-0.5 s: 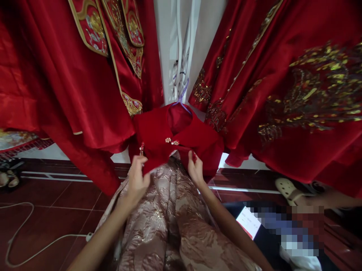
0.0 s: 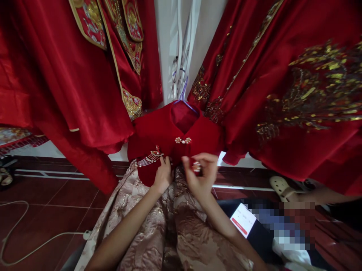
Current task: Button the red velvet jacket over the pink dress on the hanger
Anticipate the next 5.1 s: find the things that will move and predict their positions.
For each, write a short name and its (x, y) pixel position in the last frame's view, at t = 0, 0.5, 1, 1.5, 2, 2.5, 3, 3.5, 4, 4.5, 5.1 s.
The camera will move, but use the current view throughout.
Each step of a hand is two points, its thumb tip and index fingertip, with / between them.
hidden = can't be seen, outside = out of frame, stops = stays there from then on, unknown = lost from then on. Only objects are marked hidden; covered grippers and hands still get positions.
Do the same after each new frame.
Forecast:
right hand: (185, 162)/(188, 158) (166, 158)/(164, 152) (159, 153)/(160, 149) (161, 150)/(162, 145) (162, 150)/(161, 148) (161, 150)/(160, 147) (167, 154)/(168, 156) (173, 173)/(176, 169) (171, 179)/(171, 173) (169, 168)/(170, 165) (169, 170)/(168, 166)

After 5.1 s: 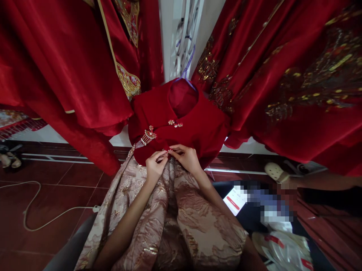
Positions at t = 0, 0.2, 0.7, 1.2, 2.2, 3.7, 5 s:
left hand: (169, 156)/(169, 152) (168, 156)/(169, 153) (169, 158)/(166, 155) (169, 158)/(167, 156) (155, 135)/(155, 134) (176, 127)/(180, 128) (174, 124)/(179, 125)
right hand: (171, 152)/(169, 149) (171, 152)/(169, 148) (182, 146)/(180, 143) (172, 155)/(169, 152) (179, 157)/(177, 156) (188, 152)/(186, 151) (181, 102)/(180, 95)

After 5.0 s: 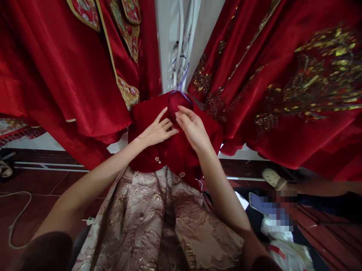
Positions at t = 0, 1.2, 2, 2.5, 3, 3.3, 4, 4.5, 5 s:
red velvet jacket: (175, 143) (182, 118) (184, 119) (180, 126) (175, 135) stops
pink brocade dress: (161, 217) (161, 217) (161, 217) (163, 202) (163, 201) (163, 200) (161, 203) (164, 202) (162, 205)
left hand: (171, 132)/(176, 134) (140, 117)/(145, 107) (134, 103)/(134, 107) unknown
right hand: (177, 113)/(176, 106) (214, 124)/(213, 116) (215, 126)/(221, 127) (217, 119)/(216, 122) (215, 121)/(212, 119) (214, 120)/(212, 120) (227, 141)/(226, 142) (233, 143)/(231, 141) (235, 137)/(233, 136)

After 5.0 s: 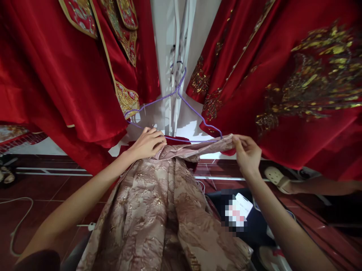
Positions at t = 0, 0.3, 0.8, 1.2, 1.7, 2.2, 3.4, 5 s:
red velvet jacket: (174, 141) (174, 141) (174, 141) (174, 141) (174, 141) (128, 154) (133, 142) (174, 122)
left hand: (165, 144)/(165, 146) (177, 145)/(176, 148) (135, 118)/(136, 120) (127, 125)/(127, 126) (137, 115)/(138, 117) (130, 133)/(132, 130) (140, 106)/(138, 107) (155, 116)/(152, 115)
right hand: (235, 137)/(233, 136) (219, 118)/(218, 118) (212, 110)/(216, 115) (213, 110)/(216, 115) (211, 111)/(216, 116) (209, 112)/(214, 118) (212, 110)/(218, 117) unknown

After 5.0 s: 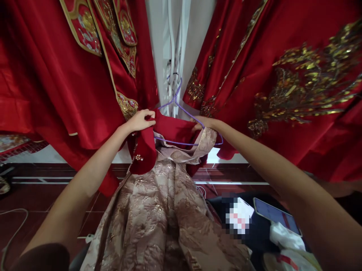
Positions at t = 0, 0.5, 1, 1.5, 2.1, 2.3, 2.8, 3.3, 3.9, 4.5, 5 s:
red velvet jacket: (173, 129) (177, 130) (173, 126) (173, 143) (175, 147) (175, 147) (173, 147) (173, 146) (173, 144) (172, 146) (172, 143)
left hand: (155, 123)/(152, 123) (157, 128)/(156, 125) (157, 130)/(156, 127) (173, 137)/(171, 133) (170, 146)/(169, 144) (169, 146)/(170, 143) (170, 145)/(170, 144) (172, 143)/(172, 143) (166, 155)/(171, 154) (138, 150)/(139, 151) (143, 149)/(144, 149)

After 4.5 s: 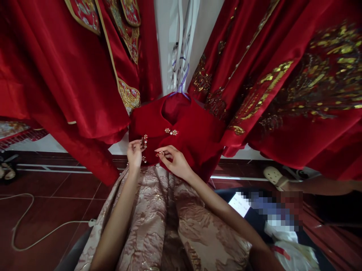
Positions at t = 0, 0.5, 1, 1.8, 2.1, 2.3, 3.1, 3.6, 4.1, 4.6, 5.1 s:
left hand: (139, 142)/(140, 142) (144, 140)/(146, 140) (148, 141)/(147, 138) (147, 158)/(140, 154) (144, 158)/(139, 156) (142, 161)/(138, 159) (164, 168)/(164, 164) (163, 168)/(163, 164) (163, 169)/(162, 162) (163, 170)/(163, 164) (158, 167)/(156, 163)
right hand: (161, 157)/(156, 152) (153, 141)/(154, 138) (152, 139)/(151, 137) (169, 158)/(166, 158) (167, 162)/(164, 163) (169, 162)/(167, 159) (170, 166)/(172, 163) (165, 164)/(170, 163) (166, 164)/(166, 163) (167, 164)/(167, 162) (168, 169)/(167, 158)

